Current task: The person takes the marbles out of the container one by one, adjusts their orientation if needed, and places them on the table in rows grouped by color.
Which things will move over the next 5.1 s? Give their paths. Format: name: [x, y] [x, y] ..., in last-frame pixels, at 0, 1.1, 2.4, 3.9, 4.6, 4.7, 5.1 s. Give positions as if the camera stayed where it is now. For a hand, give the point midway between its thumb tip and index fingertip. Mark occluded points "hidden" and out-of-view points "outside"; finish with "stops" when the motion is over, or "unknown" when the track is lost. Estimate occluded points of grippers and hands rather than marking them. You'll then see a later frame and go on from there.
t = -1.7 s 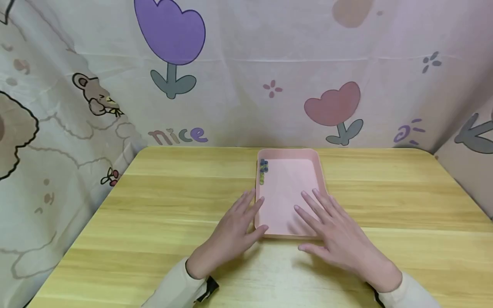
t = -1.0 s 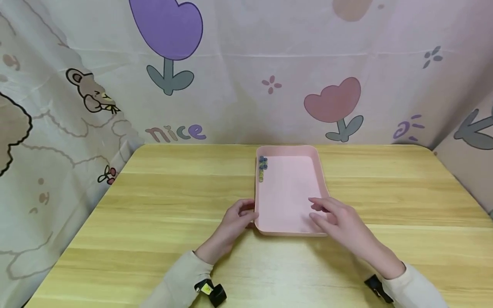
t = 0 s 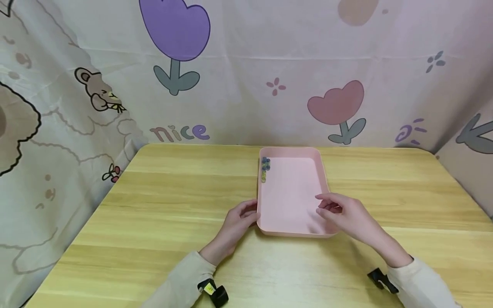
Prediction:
yellow glass marble: [263, 181] [263, 181] [263, 181] [264, 181] [263, 179] [264, 178] [269, 171]
right hand: [313, 207] [281, 171] [265, 177] [259, 184] [261, 181] [261, 180] [264, 172]

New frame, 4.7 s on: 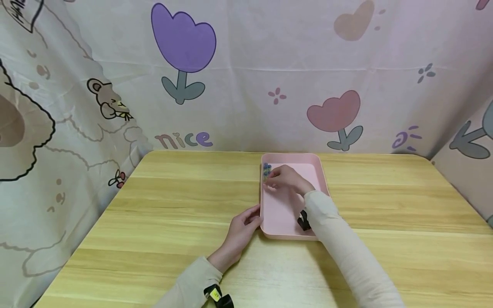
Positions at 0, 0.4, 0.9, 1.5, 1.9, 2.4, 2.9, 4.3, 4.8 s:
yellow glass marble: [266, 182] [271, 175] [277, 171] [275, 170] [278, 171] [282, 175] [282, 195] [264, 228] [261, 236]
right hand: [263, 184] [266, 176] [273, 172] [272, 173] [273, 174] [277, 179] [279, 200] [261, 233] [257, 243]

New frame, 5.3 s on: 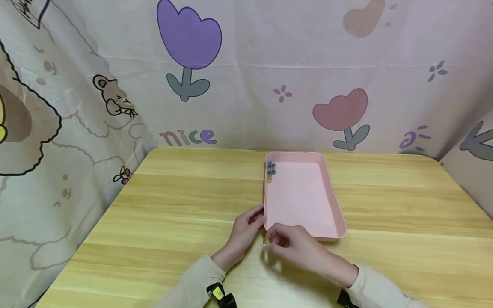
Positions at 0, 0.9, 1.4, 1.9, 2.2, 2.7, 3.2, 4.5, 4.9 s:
yellow glass marble: [267, 242] [264, 253] stops
right hand: [262, 248] [259, 260] [259, 258] [259, 257] [259, 257] [274, 264] [278, 250] [292, 201] [294, 200]

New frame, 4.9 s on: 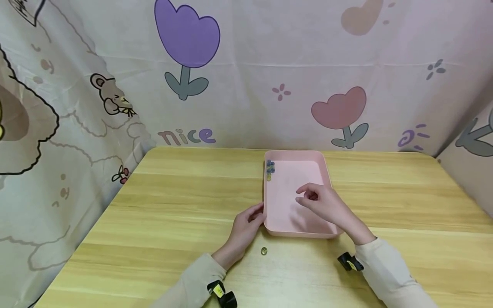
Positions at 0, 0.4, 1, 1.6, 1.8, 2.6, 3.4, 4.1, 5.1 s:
yellow glass marble: [268, 178] [268, 178] [268, 178] [268, 178] [268, 178] [268, 178] [266, 178] [267, 176] [281, 174]
right hand: [293, 198] [292, 197] [289, 182] [282, 170] [276, 171] [267, 179] [264, 178] [268, 178] [279, 177]

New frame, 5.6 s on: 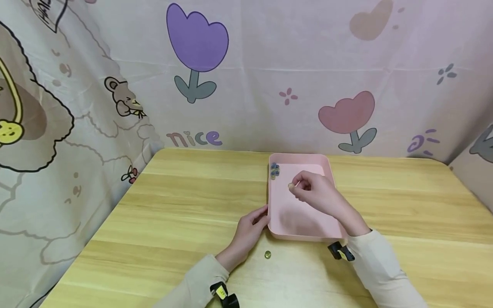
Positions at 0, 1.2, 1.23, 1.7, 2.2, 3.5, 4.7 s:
yellow glass marble: [291, 187] [294, 212] [294, 213] [291, 224] [287, 239] [284, 258] [281, 256]
right hand: [289, 189] [290, 217] [290, 217] [289, 228] [284, 243] [280, 265] [275, 260]

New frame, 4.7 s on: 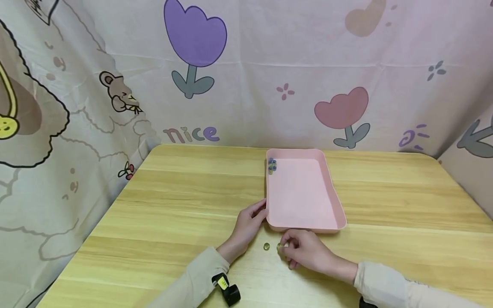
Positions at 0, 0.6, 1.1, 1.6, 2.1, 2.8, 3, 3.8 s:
right hand: [274, 252] [275, 254] [275, 254] [275, 255] [277, 255] [286, 264] [286, 264] [294, 216]

